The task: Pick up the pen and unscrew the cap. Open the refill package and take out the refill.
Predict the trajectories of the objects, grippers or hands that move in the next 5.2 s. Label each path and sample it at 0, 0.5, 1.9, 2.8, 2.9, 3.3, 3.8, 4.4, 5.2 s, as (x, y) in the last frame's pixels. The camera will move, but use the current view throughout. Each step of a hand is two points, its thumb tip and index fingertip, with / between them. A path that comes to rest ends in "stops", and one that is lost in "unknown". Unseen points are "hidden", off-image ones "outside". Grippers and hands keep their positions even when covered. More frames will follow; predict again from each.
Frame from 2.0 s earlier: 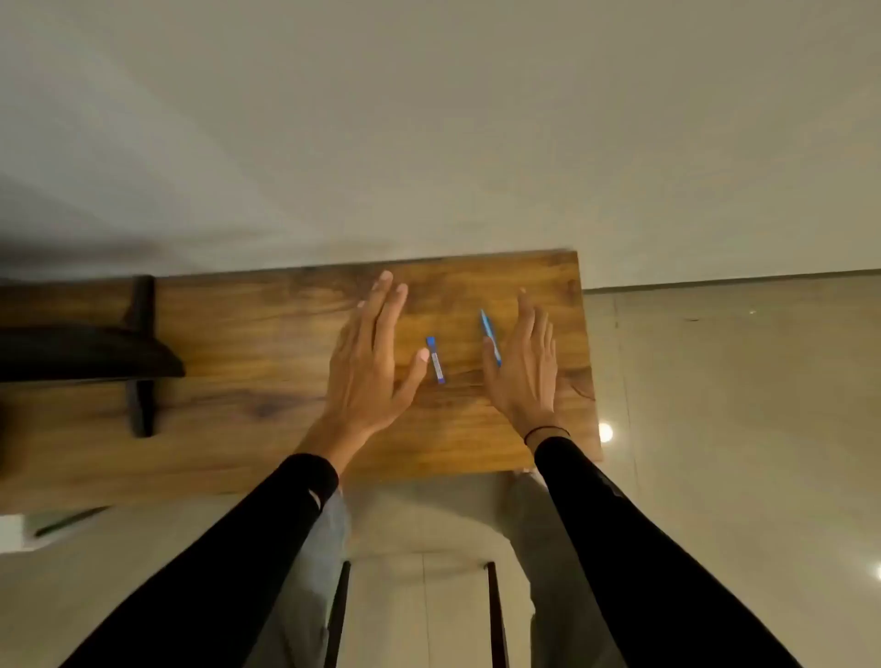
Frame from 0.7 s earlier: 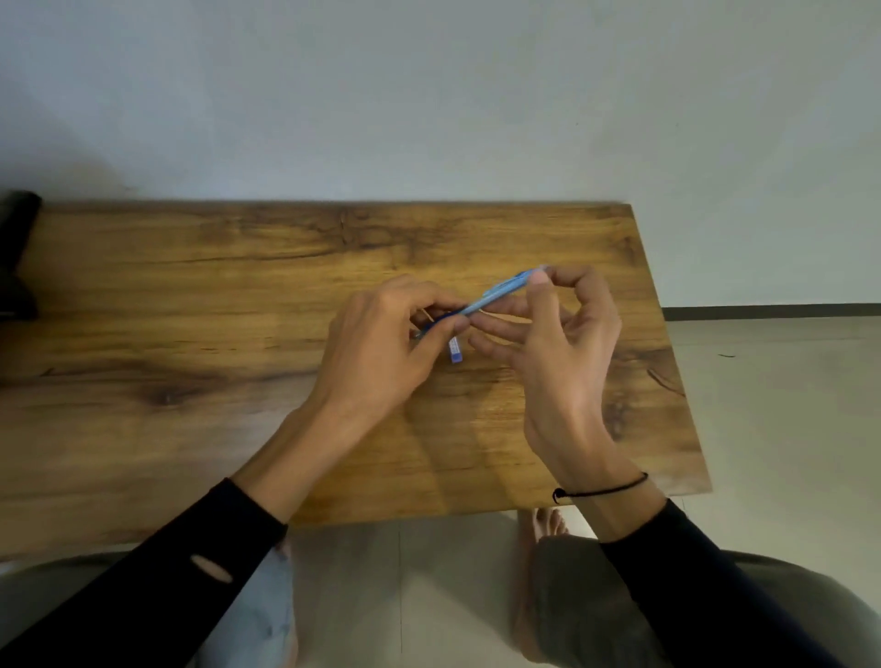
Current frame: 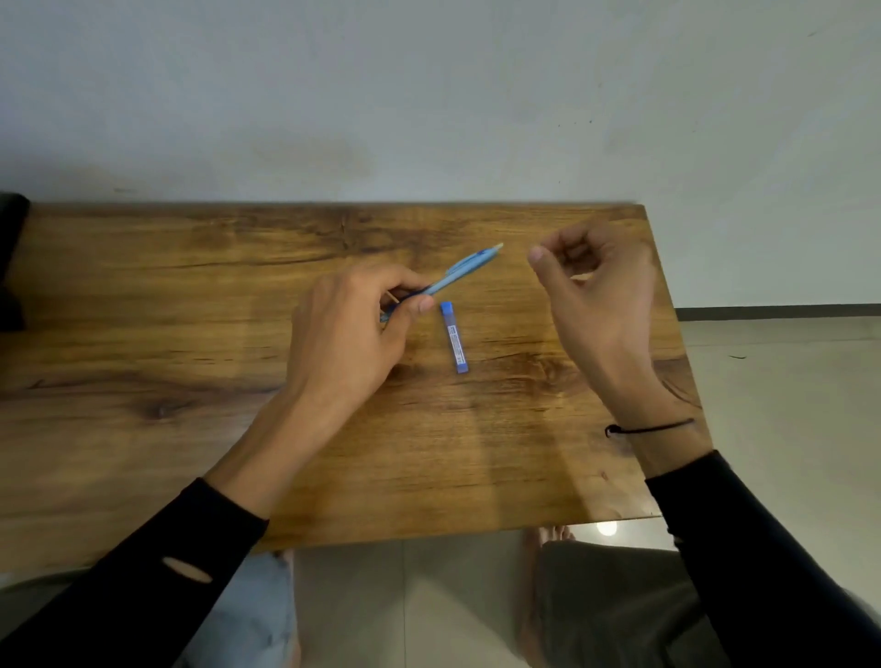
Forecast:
blue mechanical pencil: (434, 288) (431, 286) (403, 302) (420, 288) stops
translucent lead refill case: (456, 342) (456, 342) (456, 342) (449, 333) (455, 342) (480, 316) (463, 296) (465, 298) (506, 313)
blue refill case cap: (446, 307) (446, 307) (446, 307) (432, 299) (419, 280) (438, 338) hidden hidden (437, 333)
small white pencil eraser: (498, 247) (496, 244) hidden (538, 324) stops
thin pencil lead: hidden hidden hidden hidden hidden hidden hidden (418, 343) (403, 326)
left hand: (426, 293)/(430, 281) (426, 291)/(428, 279) (411, 296)/(394, 285) (431, 286)/(430, 307) (414, 263)/(416, 284) (439, 320)/(429, 334) (333, 247)/(460, 264) (326, 248)/(481, 257) (291, 224)/(449, 220)
right hand: (537, 247)/(541, 250) (520, 275)/(530, 255) (457, 314)/(478, 325) (454, 346)/(471, 347) (455, 345)/(472, 350) (477, 320)/(493, 322) (479, 303)/(485, 289) (486, 293)/(472, 286) (520, 313)/(509, 301)

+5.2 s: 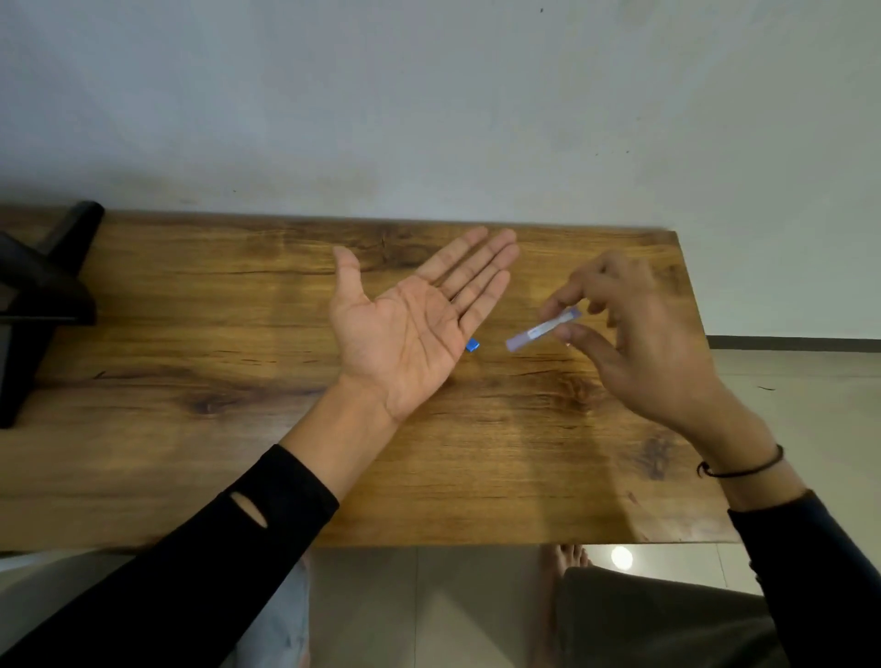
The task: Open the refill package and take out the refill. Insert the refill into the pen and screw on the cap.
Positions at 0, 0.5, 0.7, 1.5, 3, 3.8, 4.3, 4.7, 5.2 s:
blue mechanical pencil: (469, 301) (469, 301) (469, 301) (469, 301) (512, 282) (540, 296) (537, 299) (537, 294) (530, 289)
translucent lead refill case: (542, 329) (498, 378) stops
thin pencil lead: (440, 337) (437, 338) (447, 348) hidden (633, 202) (579, 212) (561, 224) hidden hidden
left hand: (343, 237)/(489, 238) (340, 234)/(486, 240) (352, 237)/(497, 248) (407, 250)/(536, 285) (494, 290)/(505, 281) (528, 301)/(529, 294) (529, 302)/(528, 295) (526, 296)/(529, 292) (521, 291)/(522, 289)
right hand: (554, 330)/(544, 318) (511, 377)/(498, 366) (555, 314)/(548, 303) (499, 354)/(491, 348) (596, 228)/(602, 228) (573, 221)/(576, 222) (560, 241)/(561, 239) (600, 226)/(584, 226) (575, 334)/(581, 328)

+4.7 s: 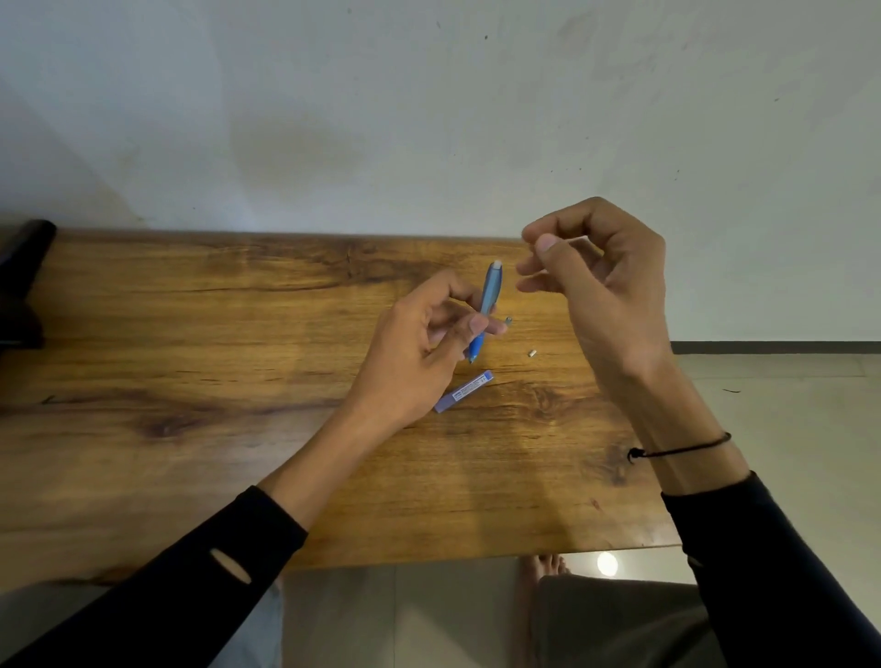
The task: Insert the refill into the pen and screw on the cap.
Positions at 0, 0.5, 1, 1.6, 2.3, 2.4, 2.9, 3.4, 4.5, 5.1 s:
blue mechanical pencil: (486, 310) (480, 305) (481, 304) (486, 311) (486, 308) (483, 306) (476, 301) (484, 307) (531, 228) hidden
clear pencil end cap: (509, 320) (509, 320) (509, 320) (509, 320) (509, 320) (509, 320) (511, 296) (514, 267) (568, 166) hidden
small white pencil eraser: (531, 353) hidden hidden (502, 264) (511, 267) (505, 263) (497, 255) (509, 269) hidden hidden
left hand: (482, 311)/(484, 307) (477, 306)/(478, 304) (479, 306)/(477, 305) (481, 313)/(482, 307) (474, 314)/(473, 310) (472, 312)/(469, 308) (471, 305)/(467, 303) (474, 316)/(476, 310) (496, 279)/(491, 276) (487, 78)/(505, 128)
right hand: (547, 243)/(533, 244) (536, 345)/(542, 340) (527, 263)/(538, 253) (508, 262)/(515, 254) (509, 297)/(514, 244) (519, 292)/(522, 247) (525, 301)/(520, 297) (521, 270)/(516, 263) (543, 205)/(517, 228) unknown

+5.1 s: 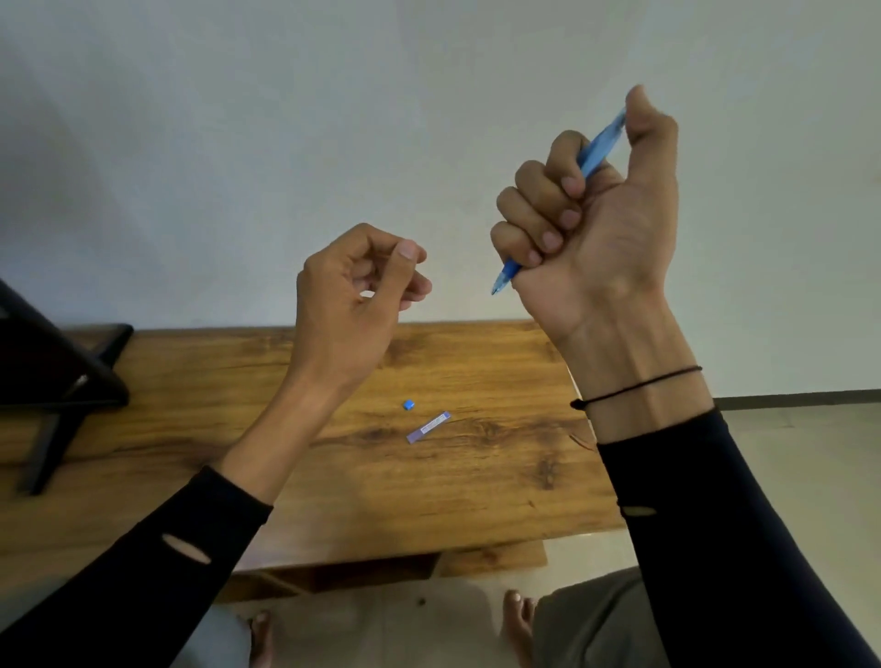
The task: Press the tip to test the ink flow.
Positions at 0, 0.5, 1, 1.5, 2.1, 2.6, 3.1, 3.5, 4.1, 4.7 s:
blue mechanical pencil: (564, 197) (552, 187) (558, 181) (552, 180) (555, 185) (556, 187) (553, 190) (553, 191) (558, 192) (553, 200)
clear pencil end cap: (622, 118) (614, 94) (634, 87) (626, 80) (628, 85) (631, 89) (625, 94) (626, 95) (633, 97) (623, 107)
left hand: (405, 242)/(415, 259) (392, 216)/(406, 232) (404, 227)/(415, 244) (403, 230)/(414, 247) (405, 233)/(413, 249) (406, 235)/(417, 251) (410, 238)/(418, 254) (408, 240)/(418, 254) (408, 240)/(420, 256) (406, 244)/(418, 263)
right hand: (624, 102)/(583, 200) (610, 83)/(581, 179) (627, 77)/(598, 175) (625, 63)/(591, 171) (625, 71)/(594, 175) (629, 72)/(598, 175) (624, 79)/(593, 180) (624, 82)/(595, 180) (631, 79)/(598, 177) (628, 92)/(586, 184)

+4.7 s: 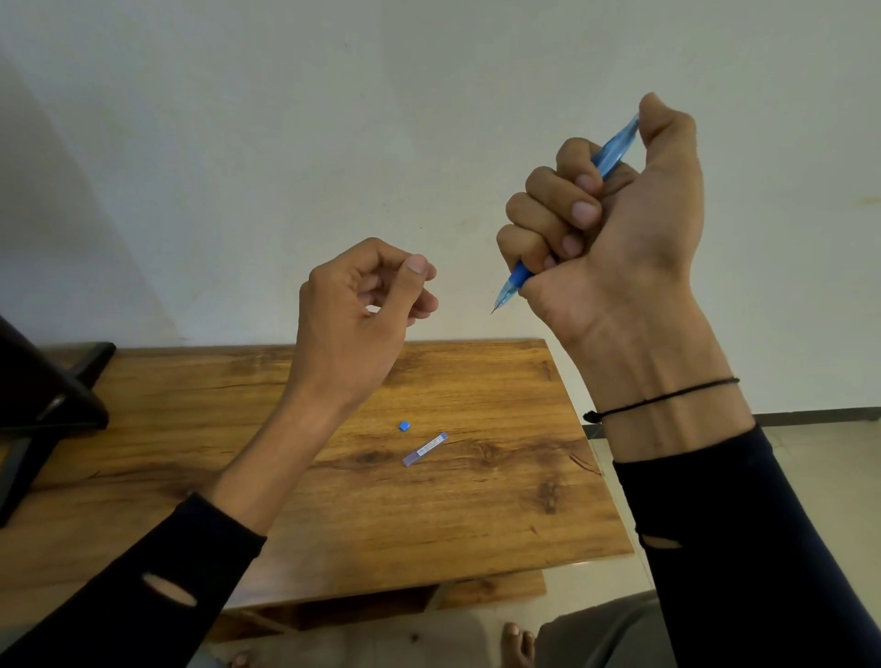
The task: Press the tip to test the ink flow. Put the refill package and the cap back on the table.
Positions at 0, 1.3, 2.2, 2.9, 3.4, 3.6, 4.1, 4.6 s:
blue mechanical pencil: (570, 209) (480, 398) (466, 373) (466, 373) (466, 373) (466, 373) hidden hidden
translucent lead refill case: (425, 449) (425, 449) (423, 437) (396, 356) (396, 363) (402, 364) (411, 378) (415, 389)
blue refill case cap: (403, 426) (403, 426) (403, 426) (403, 426) (410, 402) (413, 391) (420, 364) (426, 379)
clear pencil end cap: (636, 121) (476, 363) (472, 370) (472, 370) (472, 370) hidden hidden hidden
left hand: (412, 256)/(423, 276) (428, 389)/(428, 397) (401, 365)/(406, 372) (401, 359)/(409, 357) (402, 366)/(407, 365) (411, 370)/(415, 369) (416, 381)/(417, 382) (425, 387)/(425, 387)
right hand: (636, 109)/(600, 195) (476, 393)/(490, 378) (441, 433)/(438, 430) (416, 410)/(414, 392) (429, 403)/(429, 399) (433, 364)/(433, 363) (425, 367)/(427, 345) (434, 381)/(432, 361)

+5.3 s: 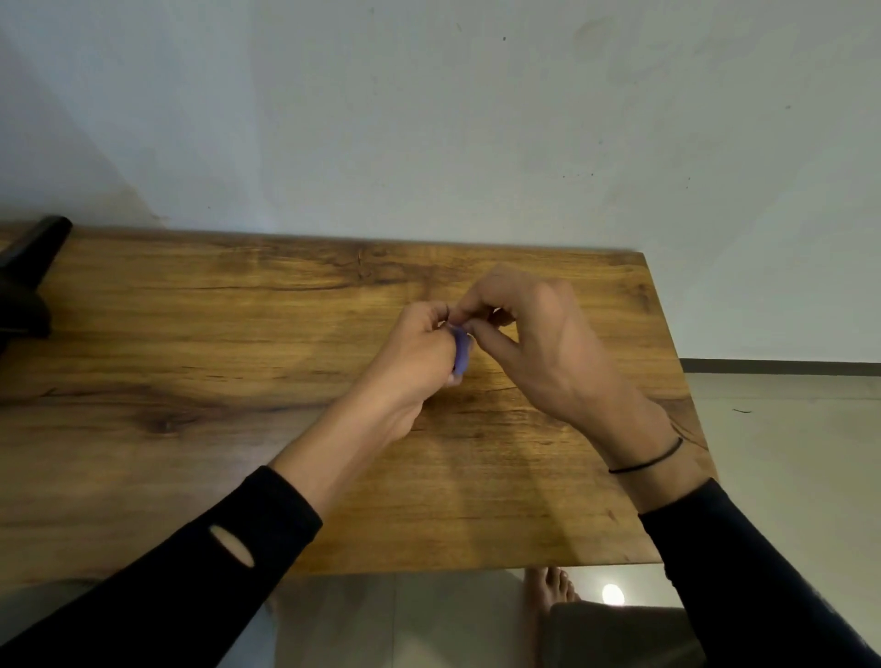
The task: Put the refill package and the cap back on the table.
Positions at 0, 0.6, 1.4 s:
translucent lead refill case: (460, 354) (446, 322) (499, 346)
blue refill case cap: (460, 331) (449, 287) (495, 316)
left hand: (444, 345)/(480, 342) (455, 312)/(471, 281) (453, 313)/(453, 312)
right hand: (479, 329)/(465, 327) (438, 365)/(455, 261) (503, 378)/(484, 286)

